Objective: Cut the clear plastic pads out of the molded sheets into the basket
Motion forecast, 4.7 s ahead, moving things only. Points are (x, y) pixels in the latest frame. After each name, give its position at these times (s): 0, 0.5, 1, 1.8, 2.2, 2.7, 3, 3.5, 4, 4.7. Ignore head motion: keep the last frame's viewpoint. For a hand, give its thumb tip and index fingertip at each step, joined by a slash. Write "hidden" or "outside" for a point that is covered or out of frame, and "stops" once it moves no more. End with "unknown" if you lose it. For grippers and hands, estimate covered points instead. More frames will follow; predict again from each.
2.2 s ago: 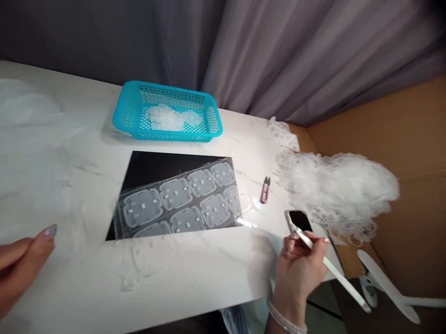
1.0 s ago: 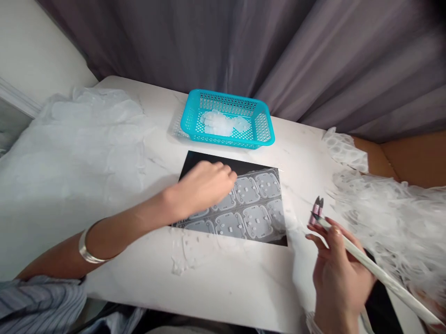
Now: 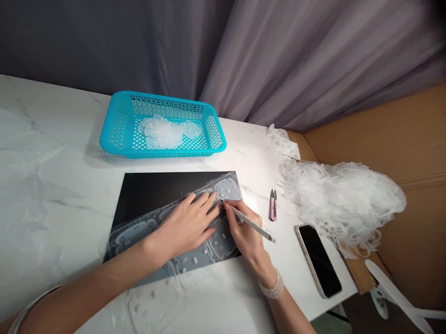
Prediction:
white craft knife: (249, 222) (246, 223) (220, 230) (346, 219) (337, 271) (298, 237) (302, 244) (297, 270) (303, 267) (261, 260)
clear molded plastic sheet: (178, 241) (177, 241) (172, 241) (180, 257) (176, 268) (176, 268) (176, 268) (176, 268) (176, 268) (175, 246)
clear plastic pad: (228, 190) (228, 190) (227, 187) (277, 192) (222, 203) (223, 203) (237, 197) (187, 164) (170, 134) (167, 134)
left hand: (216, 223)/(219, 204) (216, 225)/(219, 206) (210, 223)/(217, 203) (226, 207)/(230, 207) (204, 177)/(227, 187) (202, 177)/(226, 187) (206, 182)/(219, 187) (192, 166)/(193, 150) (180, 130)/(160, 96) (226, 244)/(235, 231)
right hand: (228, 205)/(224, 205) (227, 204)/(222, 208) (219, 207)/(212, 193) (320, 198)/(307, 187) (305, 221)/(275, 212) (256, 211)/(274, 218) (259, 205)/(282, 220) (284, 232)/(263, 227) (288, 232)/(280, 223) (245, 239)/(236, 234)

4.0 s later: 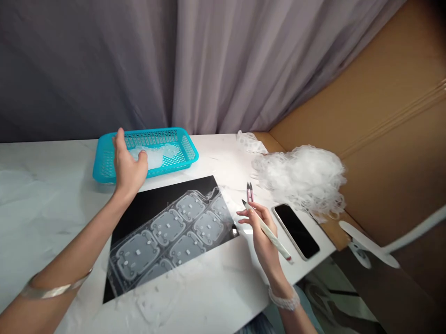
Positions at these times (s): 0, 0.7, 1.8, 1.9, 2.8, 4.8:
white craft knife: (267, 231) (237, 235) (250, 225) (252, 225) (281, 226) (220, 261)
clear plastic pad: (222, 209) (222, 209) (227, 199) (227, 200) (235, 210) (146, 157)
left hand: (156, 153)/(137, 132) (214, 235)/(220, 223) (215, 237)/(219, 220) (214, 237)/(219, 220) (208, 205)/(215, 204) (155, 157)/(140, 141)
right hand: (251, 208)/(248, 205) (222, 223)/(216, 222) (232, 213)/(224, 209) unknown

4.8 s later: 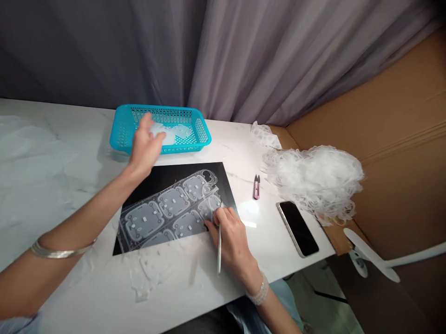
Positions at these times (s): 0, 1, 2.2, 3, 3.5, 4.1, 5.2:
white craft knife: (220, 241) (267, 185) (231, 248) (292, 190) (268, 202) (281, 230) (254, 243)
clear molded plastic sheet: (174, 218) (184, 212) (182, 210) (181, 211) (173, 209) stops
clear plastic pad: (210, 208) (210, 208) (210, 208) (251, 180) (243, 198) (238, 199) (212, 210)
left hand: (168, 133)/(156, 115) (224, 161)/(230, 159) (207, 222)/(210, 206) (205, 223)/(211, 206) (215, 207)/(219, 192) (206, 196)/(222, 196) (195, 189)/(224, 201)
right hand: (212, 220)/(216, 228) (261, 170)/(258, 173) (221, 223)/(209, 213) (273, 183)/(269, 179) (269, 196)/(265, 188) (262, 206)/(258, 198) (230, 215)/(245, 232)

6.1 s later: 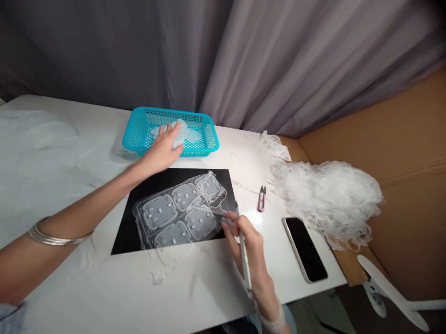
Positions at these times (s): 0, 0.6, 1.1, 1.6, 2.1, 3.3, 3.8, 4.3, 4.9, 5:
white craft knife: (243, 250) (253, 223) (275, 223) (236, 208) (219, 209) (211, 216) (281, 186) (285, 203) (275, 213) (276, 213)
clear molded plastic sheet: (180, 215) (186, 217) (189, 216) (183, 213) (178, 214) (176, 214) (180, 212) (168, 208) stops
clear plastic pad: (178, 133) (170, 139) stops
clear plastic pad: (208, 186) (208, 186) (208, 186) (208, 186) (208, 186) (208, 186) (248, 174) (251, 189) (232, 203) (233, 203)
left hand: (183, 149)/(183, 127) (207, 177)/(209, 180) (238, 163)/(249, 154) (196, 205)/(204, 195) (195, 205)/(204, 197) (196, 205)/(202, 194) (193, 206)/(204, 194) (209, 195)/(212, 182) (221, 201)/(230, 198) (220, 201)/(230, 199)
right hand: (229, 225)/(238, 239) (240, 209)/(247, 217) (269, 204)/(270, 213) (221, 195)/(217, 190) (205, 195)/(201, 191) (205, 197)/(199, 189) (262, 178)/(261, 173) (275, 190)/(274, 180) (267, 201)/(263, 186) (268, 201)/(264, 186)

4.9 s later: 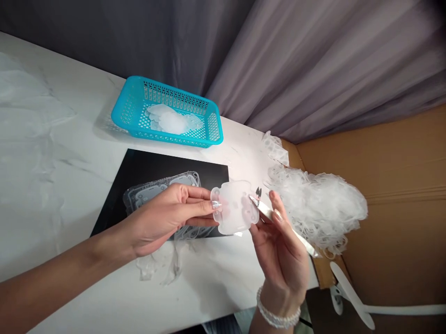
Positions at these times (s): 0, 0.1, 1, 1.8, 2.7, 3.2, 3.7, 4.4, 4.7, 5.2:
white craft knife: (282, 225) (283, 226) (288, 237) (230, 265) (276, 189) (237, 228) (218, 236) (209, 248) (207, 247) (308, 204)
clear molded plastic sheet: (164, 204) (164, 204) (164, 204) (170, 213) (186, 202) (183, 196) (181, 193) (179, 194) (180, 193) (181, 197)
clear plastic pad: (234, 207) (234, 207) (218, 206) (168, 99) (157, 92) stops
clear plastic pad: (196, 220) (196, 220) (196, 220) (196, 220) (196, 220) (196, 220) (196, 220) (196, 220) (206, 191) (272, 182)
left hand: (226, 205)/(235, 202) (225, 205)/(234, 203) (200, 170)/(228, 189) (190, 121)/(181, 99) (195, 198)/(205, 181) (198, 232)/(202, 209) (196, 233)/(197, 208) (195, 233)/(196, 208) stops
right hand: (274, 211)/(273, 194) (275, 211)/(273, 195) (258, 199)/(267, 220) (212, 231)/(221, 248) (256, 176)/(259, 184) (220, 208)/(214, 198) (204, 216)/(195, 207) (200, 218)/(193, 209) (198, 215)/(190, 201) (290, 187)/(287, 183)

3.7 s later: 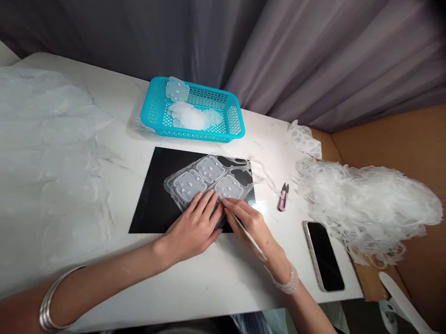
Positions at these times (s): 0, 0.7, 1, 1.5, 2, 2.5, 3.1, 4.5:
white craft knife: (245, 232) (236, 243) (234, 242) (352, 202) (320, 229) (332, 244) (343, 249) (285, 257)
clear plastic pad: (230, 188) (230, 188) (228, 186) (302, 177) (261, 206) (253, 209) (265, 207) (227, 197)
left hand: (221, 228)/(221, 203) (220, 227)/(220, 203) (219, 226)/(219, 202) (217, 227)/(222, 202) (246, 201)/(249, 192) (243, 201)/(243, 201) (231, 183)/(246, 192) (233, 184)/(239, 185)
right hand: (229, 211)/(220, 202) (225, 213)/(218, 204) (222, 210)/(214, 196) (327, 182)/(322, 177) (303, 210)/(294, 195) (314, 220)/(296, 199) (326, 221)/(315, 205) (252, 212)/(270, 237)

